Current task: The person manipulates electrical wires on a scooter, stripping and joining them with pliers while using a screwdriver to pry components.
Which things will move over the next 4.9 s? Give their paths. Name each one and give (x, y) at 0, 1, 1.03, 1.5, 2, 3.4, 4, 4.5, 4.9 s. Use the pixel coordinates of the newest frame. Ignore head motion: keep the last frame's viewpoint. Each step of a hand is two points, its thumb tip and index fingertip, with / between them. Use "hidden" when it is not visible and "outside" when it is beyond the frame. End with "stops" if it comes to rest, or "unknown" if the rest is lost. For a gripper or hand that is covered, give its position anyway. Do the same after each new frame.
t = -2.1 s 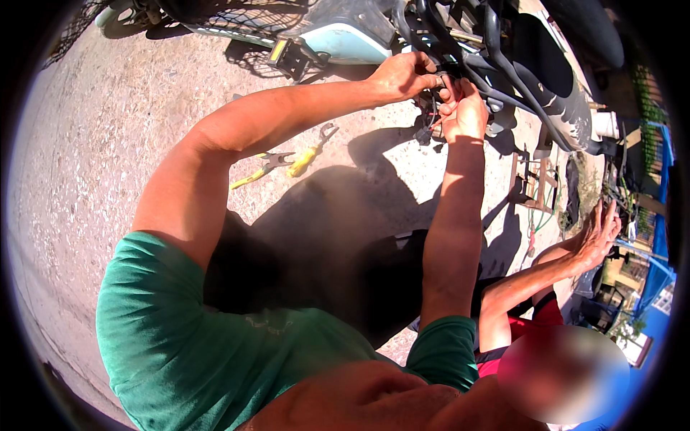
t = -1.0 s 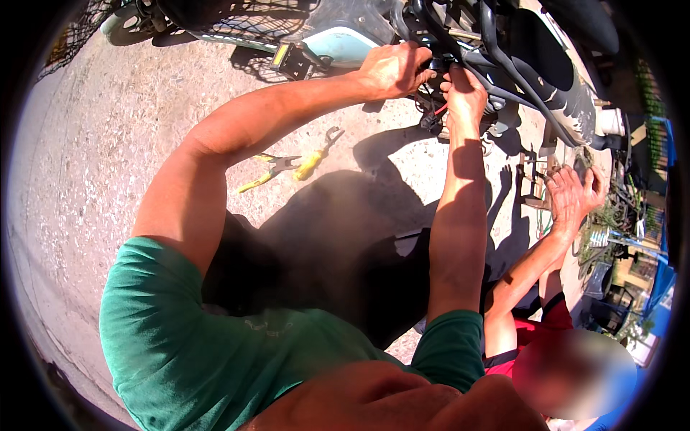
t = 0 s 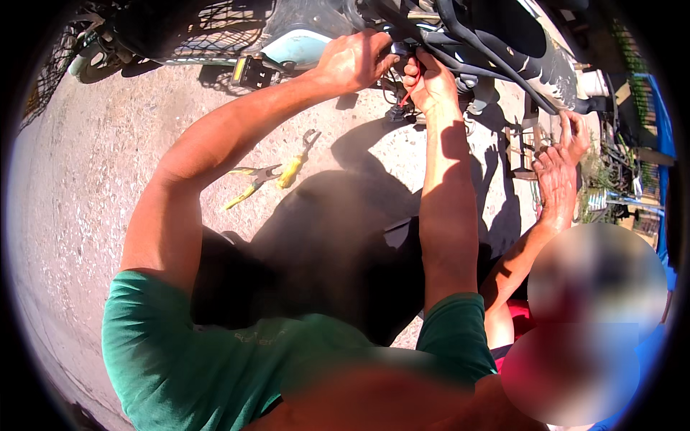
roll of black electrical tape: (400, 48) (408, 43) (408, 43) (415, 44) hidden (414, 68) (412, 68) (403, 63) (397, 48)
red electrical wire: (412, 91) (398, 87) (397, 87) hidden hidden hidden hidden (414, 103) (413, 86)
left hand: (395, 58)/(382, 48) (403, 50)/(394, 33) (403, 50)/(394, 33) (409, 51)/(409, 35) (431, 55)/(438, 47) (405, 63)/(405, 51) (409, 74)/(395, 74) (393, 68)/(379, 60) (389, 59)/(379, 47)
right hand: (421, 48)/(416, 52) (411, 51)/(411, 51) (410, 51)/(410, 51) (408, 49)/(406, 50) (415, 54)/(412, 53) (426, 56)/(426, 62) (428, 57)/(424, 56) (424, 52)/(421, 57) (418, 47)/(414, 52)

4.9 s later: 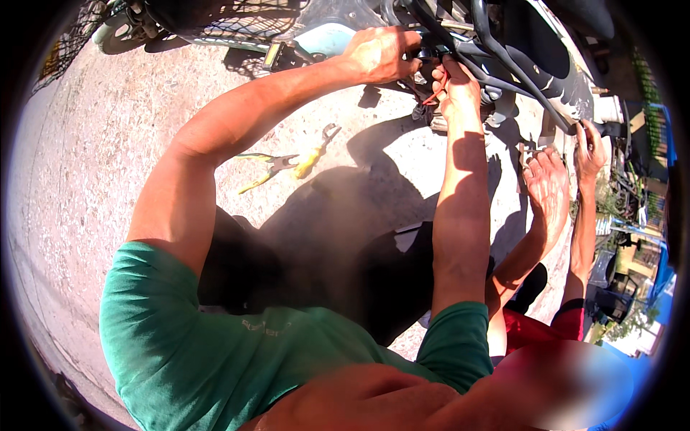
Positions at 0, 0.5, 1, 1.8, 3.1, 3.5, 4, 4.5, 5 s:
roll of black electrical tape: (427, 54) (426, 56) (437, 58) hidden (443, 74) (441, 75) (440, 74) (440, 76) hidden
red electrical wire: (437, 93) (431, 105) (437, 94) (423, 106) hidden hidden hidden hidden hidden
left hand: (418, 63)/(409, 51) (417, 65)/(410, 51) (423, 63)/(426, 46) (453, 82)/(472, 74) (436, 67)/(438, 54) (435, 69)/(439, 54) (434, 70)/(436, 55) (435, 73)/(426, 63) (433, 76)/(438, 58)
right hand: (446, 55)/(442, 59) (451, 57)/(449, 65) (449, 58)/(444, 63) (442, 73)/(442, 66) (450, 71)/(448, 76) (455, 72)/(459, 67) (459, 71)/(459, 65) (457, 72)/(455, 68) (444, 77)/(445, 77)

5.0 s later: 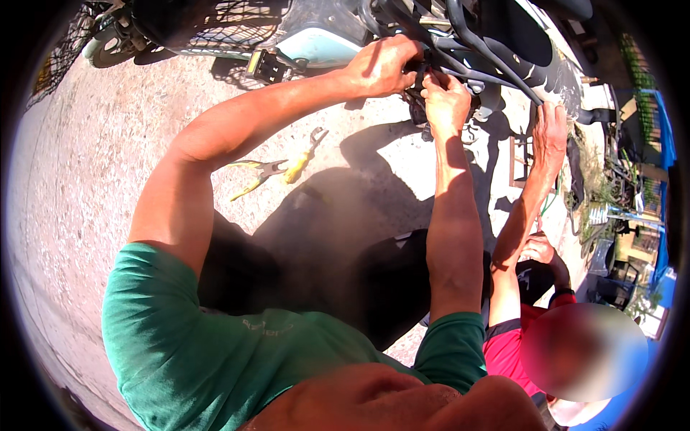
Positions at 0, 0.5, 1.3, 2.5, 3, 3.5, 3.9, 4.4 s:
roll of black electrical tape: hidden hidden hidden (412, 70) (412, 74) (411, 75) (407, 76) (428, 214)
left hand: (414, 74)/(418, 56) (440, 74)/(450, 64) (420, 77)/(417, 64) (414, 85)/(396, 70) (419, 68)/(402, 74) (423, 60)/(422, 69) (427, 70)/(422, 80) (429, 214)/(434, 196)
right hand: (426, 75)/(428, 74) (429, 74)/(423, 76) (434, 68)/(427, 72) (431, 59)/(429, 64) (434, 61)/(431, 67) (431, 61)/(426, 66) (429, 61)/(425, 65) (422, 56)/(419, 60)

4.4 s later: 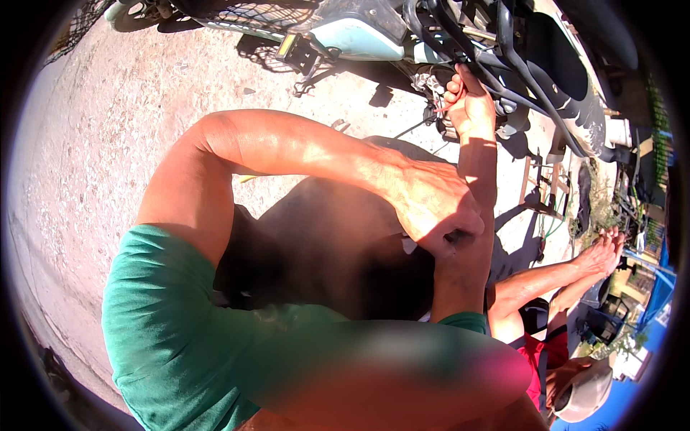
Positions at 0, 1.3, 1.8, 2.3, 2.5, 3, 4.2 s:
roll of black electrical tape: (457, 237) (306, 126) stops
yellow-handled screwdriver: (314, 157) (314, 157) (314, 157) (314, 157) (314, 157) (314, 157) (351, 129)
bundle of white wires: (431, 85) (431, 85) (431, 85) (426, 98) (423, 100) (410, 96) (426, 99)
left hand: (447, 228)/(453, 210) (431, 61)/(433, 68) (435, 70)/(431, 72) (417, 110)/(418, 113) (414, 119)/(414, 117) (385, 109)/(383, 110) (352, 136)/(360, 128)
right hand: (458, 64)/(454, 68) (464, 72)/(460, 74) (471, 92)/(459, 88) (477, 101)/(465, 96) (468, 100)/(478, 86) (433, 110)/(433, 106) (448, 99)/(436, 95)

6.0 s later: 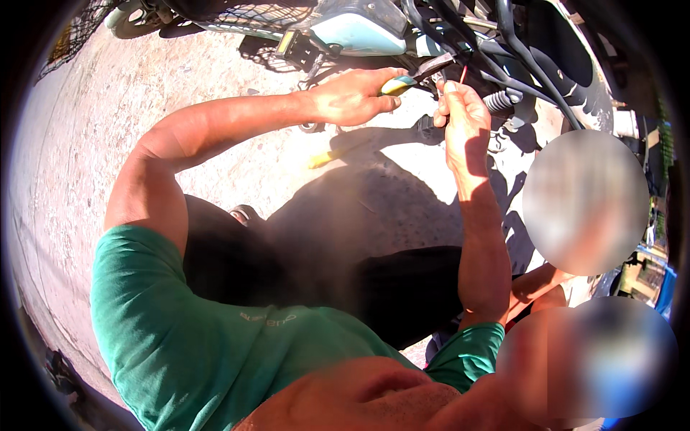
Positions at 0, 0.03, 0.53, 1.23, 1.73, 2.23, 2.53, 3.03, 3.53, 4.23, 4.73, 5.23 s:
yellow-handled pliers: (415, 78) (420, 76) (410, 74) (419, 75) (415, 74) (423, 76) (438, 86) stops
red electrical wire: (464, 74) (466, 74) (500, 105) (500, 105) (500, 107) (494, 98) (489, 91) (480, 80) (480, 76) (455, 111) (457, 92) (470, 83)
bundle of white wires: (440, 82) (442, 83) hidden hidden hidden hidden (452, 101) stops
left hand: (398, 101)/(405, 81) (399, 102)/(408, 79) (386, 95)/(401, 73) (398, 102)/(396, 75) (390, 97)/(393, 68) (413, 105)/(417, 97) (420, 115)/(425, 104) (413, 101)/(431, 73) (412, 102)/(427, 74) (425, 112)/(424, 104) (420, 104)/(429, 77) (416, 106)/(424, 85)
right hand: (447, 86)/(436, 85) (448, 86)/(436, 86) (436, 89)/(428, 97) (439, 93)/(436, 95) (438, 92)/(438, 94) (446, 79)/(440, 83) (463, 90)/(453, 94) (466, 95)/(450, 98) (459, 93)/(453, 96) (469, 85)/(460, 90) (462, 87)/(454, 90) (464, 89)/(452, 90)

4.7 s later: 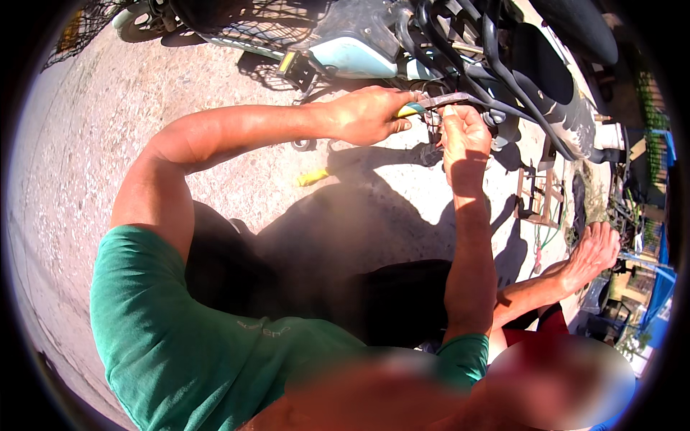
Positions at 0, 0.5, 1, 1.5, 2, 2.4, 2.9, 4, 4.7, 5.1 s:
yellow-handled pliers: (424, 105) (426, 108) (425, 105) (423, 109) (420, 107) (420, 105) (420, 104) (423, 104) (371, 112) (296, 165)
red electrical wire: (442, 114) (453, 106) (441, 128) (459, 96) (457, 94) (437, 129) (442, 127) (450, 99) (461, 107) (459, 107)
left hand: (408, 125)/(417, 100) (404, 128)/(413, 108) (408, 132)/(415, 124) (404, 126)/(414, 102) (402, 124)/(406, 104) (405, 130)/(408, 115) (409, 130)/(413, 115) (416, 131)/(426, 135) (354, 125)/(356, 123) (298, 167)/(302, 165)
right hand: (447, 109)/(440, 112) (450, 111)/(438, 112) (453, 110)/(438, 112) (441, 114)/(436, 118) (437, 112)/(434, 117) (446, 106)/(437, 110) (447, 107)/(438, 110) (459, 104)/(445, 106) (481, 116)/(467, 116) (475, 116)/(463, 114)

